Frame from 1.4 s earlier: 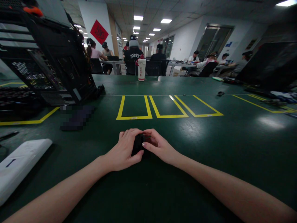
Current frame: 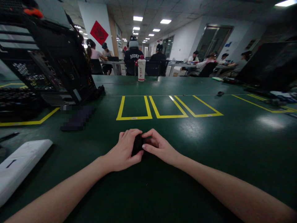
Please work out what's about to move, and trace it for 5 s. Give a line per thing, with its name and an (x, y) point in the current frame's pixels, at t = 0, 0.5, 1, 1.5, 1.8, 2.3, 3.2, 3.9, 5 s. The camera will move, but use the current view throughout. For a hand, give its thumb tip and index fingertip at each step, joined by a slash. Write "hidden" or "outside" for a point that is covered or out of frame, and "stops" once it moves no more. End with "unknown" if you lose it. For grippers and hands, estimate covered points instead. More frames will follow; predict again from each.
left hand: (141, 151)/(144, 134) (142, 151)/(145, 135) (143, 157)/(146, 133) (144, 160)/(147, 135) (143, 160)/(143, 130) (143, 155)/(140, 131) (147, 158)/(139, 129) (145, 158)/(140, 132) (145, 158)/(141, 135)
right hand: (144, 147)/(143, 139) (144, 149)/(144, 139) (142, 147)/(142, 137) (140, 151)/(139, 139) (140, 149)/(139, 139) (140, 143)/(141, 137) (144, 144)/(144, 144) (144, 150)/(144, 142) (145, 156)/(142, 142)

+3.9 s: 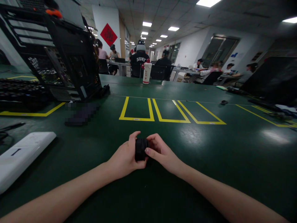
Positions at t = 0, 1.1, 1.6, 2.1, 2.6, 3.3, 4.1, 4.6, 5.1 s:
right hand: (146, 150)/(146, 143) (147, 157)/(145, 143) (146, 157)/(144, 141) (147, 153)/(145, 141) (147, 150)/(144, 142) (146, 150)/(144, 140) (146, 154)/(144, 140) (145, 151)/(143, 139) (145, 150)/(142, 139)

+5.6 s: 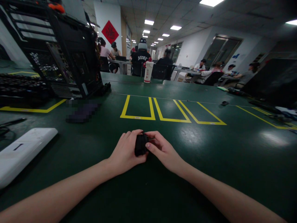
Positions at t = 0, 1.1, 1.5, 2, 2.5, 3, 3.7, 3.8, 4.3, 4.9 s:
right hand: (147, 146)/(145, 136) (147, 151)/(144, 135) (147, 145)/(146, 135) (148, 145)/(145, 136) (148, 145)/(145, 136) (147, 146)/(145, 135) (148, 149)/(145, 136) stops

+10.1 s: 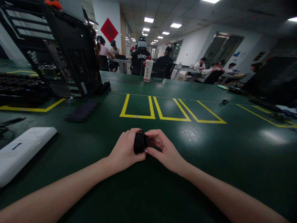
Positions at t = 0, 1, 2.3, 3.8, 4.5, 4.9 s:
left hand: (144, 151)/(143, 133) (148, 155)/(146, 135) (144, 154)/(149, 136) stops
right hand: (147, 151)/(146, 135) (147, 149)/(147, 137) (147, 152)/(146, 141) (147, 146)/(146, 139) (147, 153)/(147, 141) (147, 150)/(145, 141)

